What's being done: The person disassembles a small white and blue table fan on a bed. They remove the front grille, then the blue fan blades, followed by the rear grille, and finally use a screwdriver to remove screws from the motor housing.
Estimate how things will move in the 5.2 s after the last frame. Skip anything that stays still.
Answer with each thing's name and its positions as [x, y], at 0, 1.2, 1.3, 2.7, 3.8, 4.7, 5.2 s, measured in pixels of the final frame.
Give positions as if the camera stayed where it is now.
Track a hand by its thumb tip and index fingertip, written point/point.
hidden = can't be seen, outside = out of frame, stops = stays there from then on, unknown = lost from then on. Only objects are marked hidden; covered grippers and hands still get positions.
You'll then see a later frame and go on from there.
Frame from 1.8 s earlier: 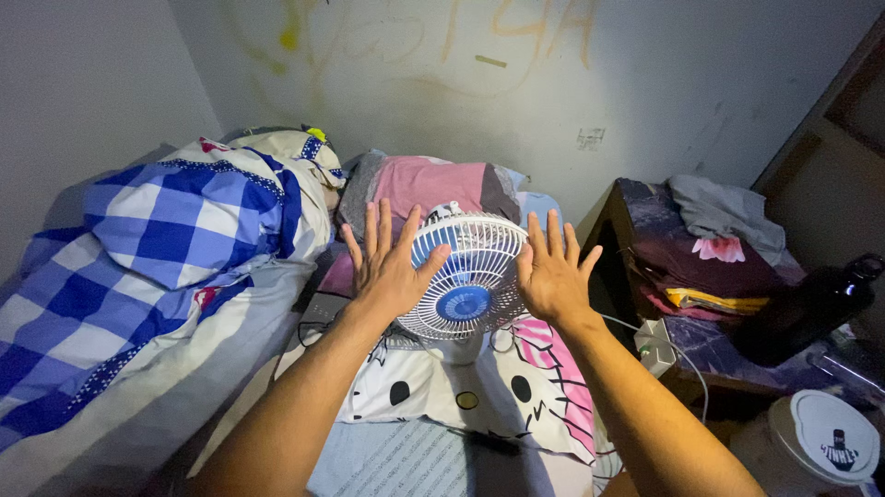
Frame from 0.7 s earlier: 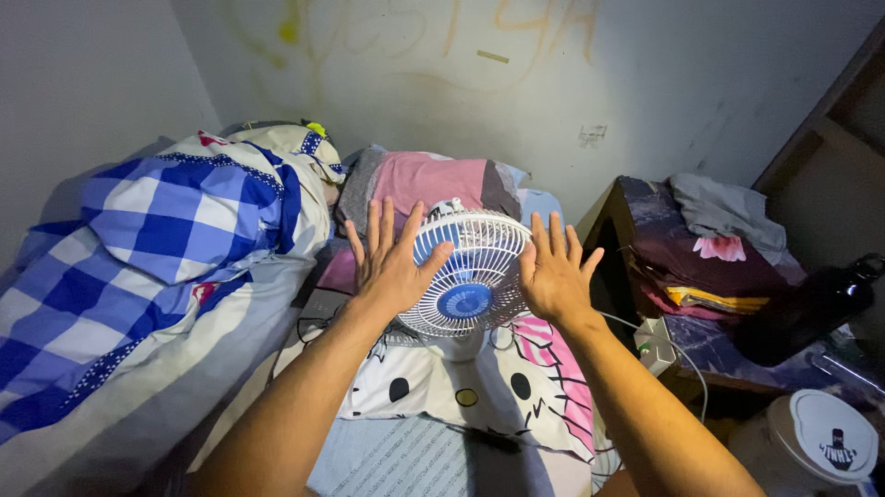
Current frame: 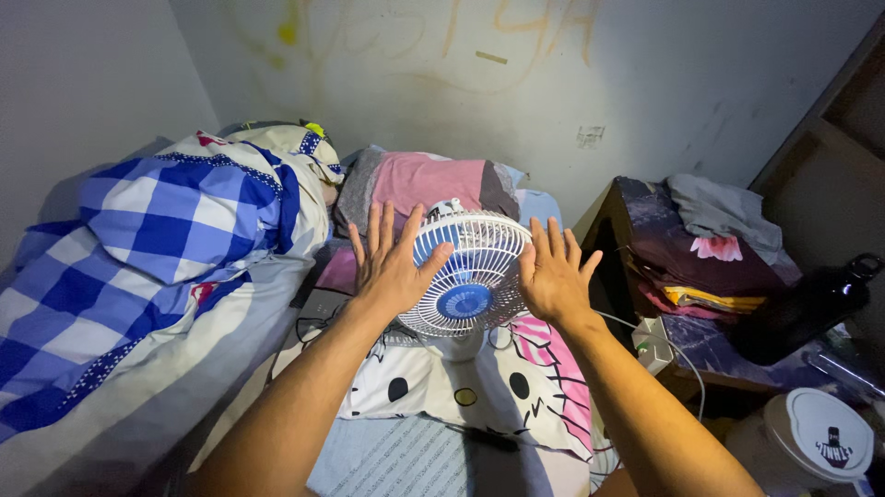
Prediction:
white and blue table fan: [460, 277] [465, 270] [465, 271] [458, 261] [451, 274] [441, 266] [442, 270]
white front grille with blue center: [462, 284] [465, 276] [464, 277] [461, 262] [458, 265] [443, 238] [448, 254]
black-handled screwdriver: [489, 439] [489, 439] [482, 428] [550, 274] [514, 350] [498, 364] [576, 297]
left hand: [446, 251]/[417, 206] [445, 285]/[412, 206] [442, 288]/[410, 206] [432, 262]/[408, 225] [411, 243]/[397, 230] [391, 197]/[411, 220] [393, 229]/[398, 227]
right hand: [527, 250]/[537, 221] [507, 428]/[507, 398] [502, 442]/[504, 411] [537, 284]/[537, 287] [468, 369]/[492, 371] [474, 389]/[488, 384] [549, 300]/[553, 302]

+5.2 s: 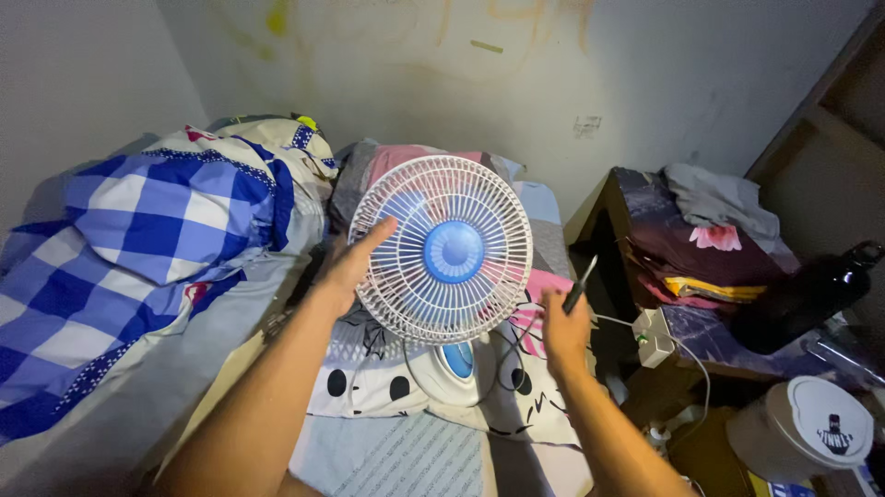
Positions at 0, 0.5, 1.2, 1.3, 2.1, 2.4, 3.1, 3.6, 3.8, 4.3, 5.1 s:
white and blue table fan: [441, 265] [449, 266] [457, 268] [457, 268] [472, 277] [493, 272] [502, 274] [499, 275] [496, 276] [493, 286] [490, 287]
white front grille with blue center: [447, 248] [457, 253] [468, 250] [468, 252] [496, 261] [516, 255] [529, 258] [527, 260] [524, 261] [515, 271] [519, 272]
black-handled screwdriver: [577, 290] [527, 237] [541, 222] [542, 219] [590, 232] [536, 263] [516, 260] [507, 260] [505, 261] [492, 258] [497, 254]
left hand: [391, 224]/[395, 222] [403, 233]/[402, 220] [396, 221]/[420, 237] [384, 231]/[402, 228] [413, 265]/[426, 227] [448, 261]/[445, 208] [469, 273]/[479, 242] [456, 278]/[467, 253] [449, 276]/[458, 243] [453, 260]/[470, 235] [445, 264]/[465, 222]
right hand: [549, 293]/[552, 294] [472, 296]/[530, 220] [530, 232]/[530, 228] [529, 230]/[532, 232] [573, 246]/[569, 218] [501, 288]/[548, 223] [475, 304]/[535, 195] [468, 307]/[519, 193] [467, 310]/[517, 193] [449, 304]/[508, 207] [455, 306]/[515, 207]

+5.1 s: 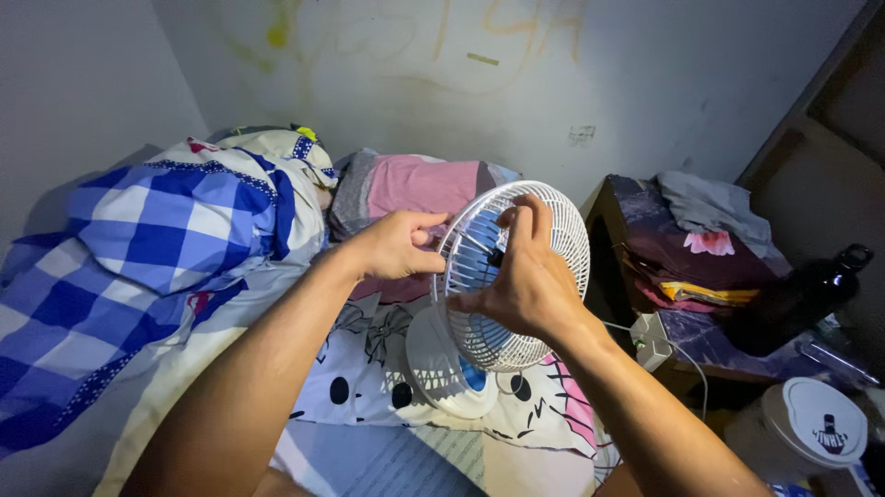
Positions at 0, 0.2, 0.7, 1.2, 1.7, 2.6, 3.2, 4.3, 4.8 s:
white and blue table fan: [487, 290] [486, 285] [468, 289] [477, 296] [474, 293] [476, 290] [471, 286] [483, 274] [465, 274]
white front grille with blue center: [514, 275] [510, 271] [482, 284] [489, 293] [485, 290] [493, 290] [490, 279] [482, 259] [457, 257]
black-handled screwdriver: [494, 257] [485, 257] [532, 222] [513, 220] [503, 220] [488, 202] hidden [598, 287] [579, 267]
left hand: [442, 267]/[461, 227] [436, 262]/[454, 209] [439, 193]/[435, 178] [464, 196]/[471, 194] [453, 192]/[462, 192] [459, 190]/[466, 188] [451, 176]/[457, 175] [472, 212]/[493, 168] [527, 328]/[541, 233]
right hand: [452, 308]/[510, 210] [443, 307]/[496, 208] [482, 243]/[510, 184] [459, 257]/[528, 197] [458, 237]/[484, 189] [442, 246]/[524, 195] [497, 199]/[520, 172] [572, 285]/[564, 281] [549, 281]/[540, 272]

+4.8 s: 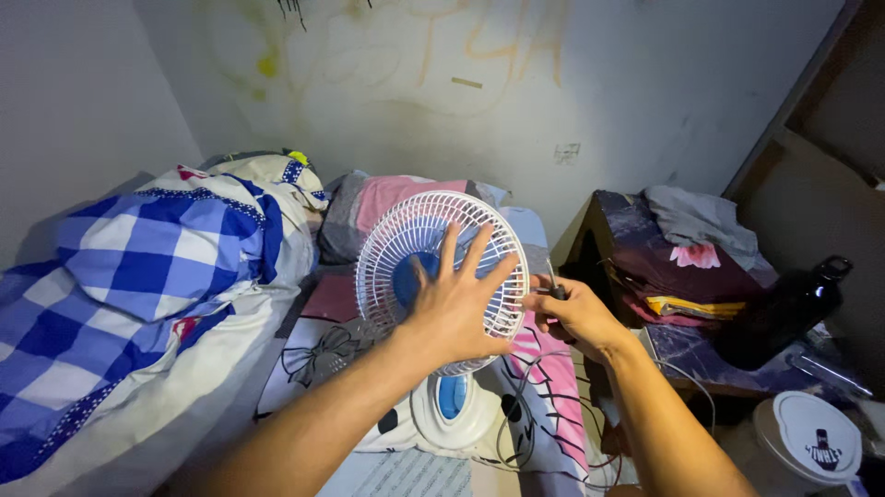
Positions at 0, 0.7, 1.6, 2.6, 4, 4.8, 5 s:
white and blue table fan: [442, 298] [444, 299] [443, 296] [438, 300] [477, 281] [517, 284] [511, 285]
white front grille with blue center: [434, 282] [437, 283] [437, 283] [429, 287] [369, 264] [317, 285] [338, 320]
black-handled screwdriver: [556, 287] [554, 287] [556, 285] [545, 280] [573, 238] [622, 244] [616, 241]
left hand: [504, 352]/[513, 256] [503, 354]/[513, 254] [502, 328]/[500, 258] [494, 342]/[492, 251] [401, 315]/[355, 206] [320, 336]/[353, 281] [352, 357]/[376, 332]
right hand: [527, 302]/[519, 293] [526, 306]/[520, 295] [526, 310]/[518, 289] [519, 308]/[511, 285] [551, 238]/[548, 239] [596, 242]/[592, 240] [588, 240]/[584, 236]

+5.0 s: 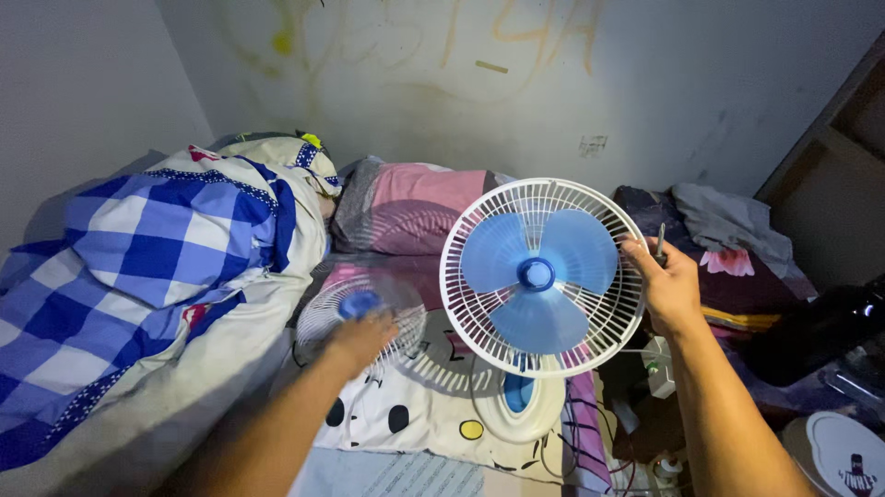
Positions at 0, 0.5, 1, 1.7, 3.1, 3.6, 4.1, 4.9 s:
white and blue table fan: [541, 290] [516, 294] [530, 301] [527, 303] [512, 297] [498, 308] [503, 312] [508, 311]
white front grille with blue center: [359, 316] [365, 339] stops
black-handled screwdriver: [660, 250] [634, 251] [634, 269] [536, 286] [586, 263] [568, 287] [520, 291] [531, 291]
blue blade retaining cap: [536, 275] [536, 275] [536, 275] [549, 296] [524, 294] [524, 294] [513, 298] [518, 302]
left hand: [370, 352]/[395, 328] [409, 280]/[410, 266] [481, 288]/[462, 226] [473, 294]/[442, 236] [477, 288]/[447, 238] [465, 259]/[427, 203] [469, 266]/[448, 219] [463, 289]/[451, 218]
right hand: [628, 248]/[623, 242] [603, 249]/[598, 245] [608, 261]/[605, 263] [518, 291]/[545, 286] [573, 256]/[566, 253] [542, 280]/[552, 295] [499, 299]/[522, 288] [508, 297]/[532, 290]

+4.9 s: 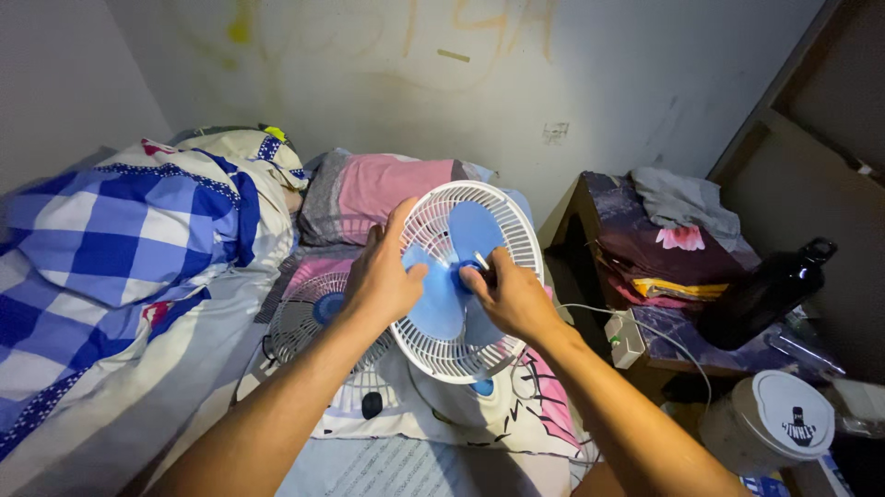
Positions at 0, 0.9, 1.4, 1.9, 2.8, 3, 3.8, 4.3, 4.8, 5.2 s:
left hand: [422, 271]/[406, 201] [411, 267]/[400, 207] [410, 268]/[399, 208] [410, 267]/[398, 207] [411, 266]/[396, 207] stops
right hand: [465, 277]/[488, 270] [472, 266]/[488, 288] [469, 294]/[486, 283] [467, 278]/[490, 285] [463, 280]/[488, 287] [463, 295]/[471, 265] [456, 286]/[474, 282] [454, 288]/[470, 278] [467, 300]/[460, 274] [458, 297]/[473, 268]

